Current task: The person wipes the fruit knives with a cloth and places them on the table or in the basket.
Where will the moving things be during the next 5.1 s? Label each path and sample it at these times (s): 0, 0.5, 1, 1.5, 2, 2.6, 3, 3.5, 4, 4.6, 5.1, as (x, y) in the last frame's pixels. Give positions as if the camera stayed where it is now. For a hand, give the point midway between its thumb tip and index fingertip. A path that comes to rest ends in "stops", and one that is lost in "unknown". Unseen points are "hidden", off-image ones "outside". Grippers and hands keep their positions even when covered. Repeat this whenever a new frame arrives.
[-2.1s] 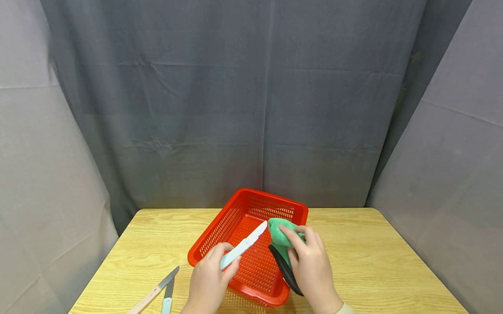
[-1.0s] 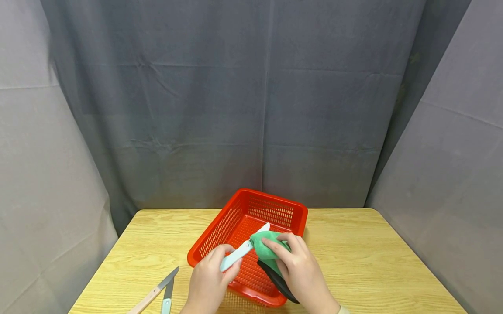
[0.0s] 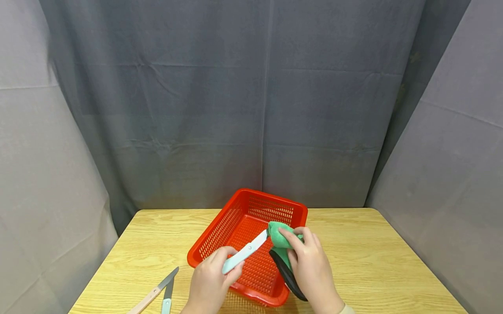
green and black cloth: (283, 249) (283, 246) (271, 253) (269, 256) (277, 250) (284, 248) (282, 247) (274, 249) (270, 253) (270, 255) (279, 250)
right hand: (291, 237) (292, 235) (280, 244) (276, 246) (284, 240) (293, 236) (292, 236) (284, 239) (280, 244) (278, 245) (287, 239)

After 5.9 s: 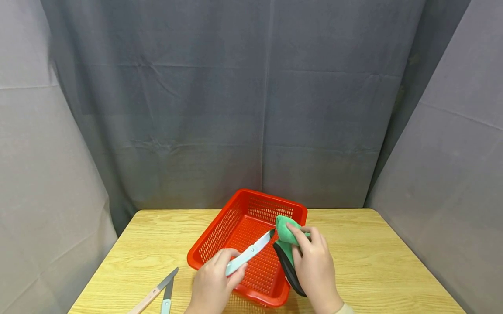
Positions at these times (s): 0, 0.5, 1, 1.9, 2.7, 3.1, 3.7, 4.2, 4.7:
light blue-handled fruit knife: (251, 251) (247, 250) (245, 248) (241, 247) (241, 256) (242, 257) (243, 272) stops
left hand: (250, 258) (247, 256) (245, 253) (245, 249) (247, 255) (247, 256) (247, 251) (232, 241) (206, 244)

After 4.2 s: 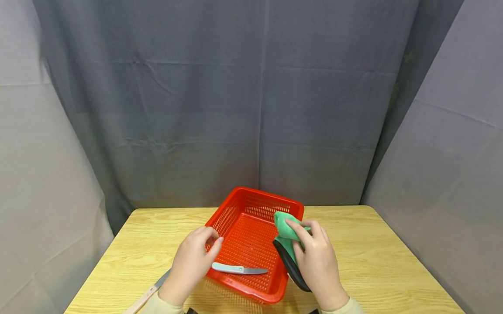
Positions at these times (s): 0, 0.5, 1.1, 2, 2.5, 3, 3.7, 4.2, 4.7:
cream-handled fruit knife: (149, 294) (149, 294) (149, 294) (149, 294) (148, 287) (146, 280) (152, 248) (173, 239) (200, 236)
left hand: (229, 239) (203, 243) (176, 272) (149, 302) unknown

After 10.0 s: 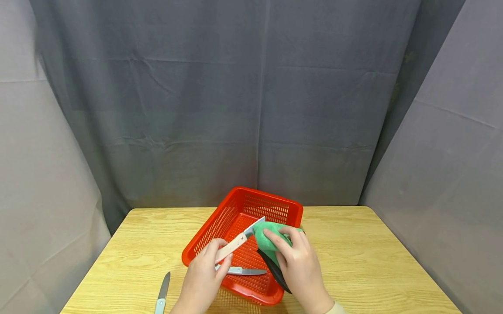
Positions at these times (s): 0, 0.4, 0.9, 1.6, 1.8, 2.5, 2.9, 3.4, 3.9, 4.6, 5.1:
green and black cloth: (270, 248) (267, 250) (267, 250) (274, 246) (276, 245) (279, 241) (271, 246) (266, 251) (269, 250) (278, 244) (281, 241)
right hand: (278, 237) (275, 240) (275, 241) (281, 235) (283, 233) (290, 230) (280, 236) (274, 241) (277, 239) (285, 233) (290, 231)

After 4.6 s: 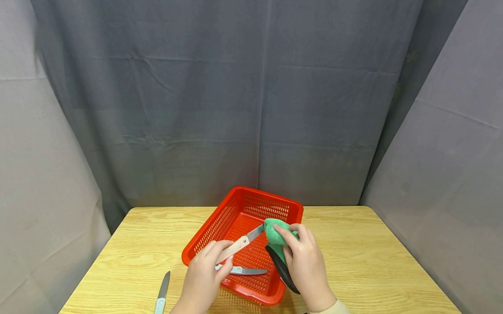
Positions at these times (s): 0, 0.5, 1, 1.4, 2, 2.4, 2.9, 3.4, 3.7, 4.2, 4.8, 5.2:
green and black cloth: (278, 244) (282, 241) (275, 244) (271, 247) (269, 250) (271, 249) (275, 245) (284, 241) (282, 240) (272, 246) (267, 252) (267, 252)
right hand: (286, 233) (290, 231) (284, 233) (278, 237) (275, 240) (278, 238) (283, 234) (293, 230) (292, 230) (281, 235) (274, 241) (274, 241)

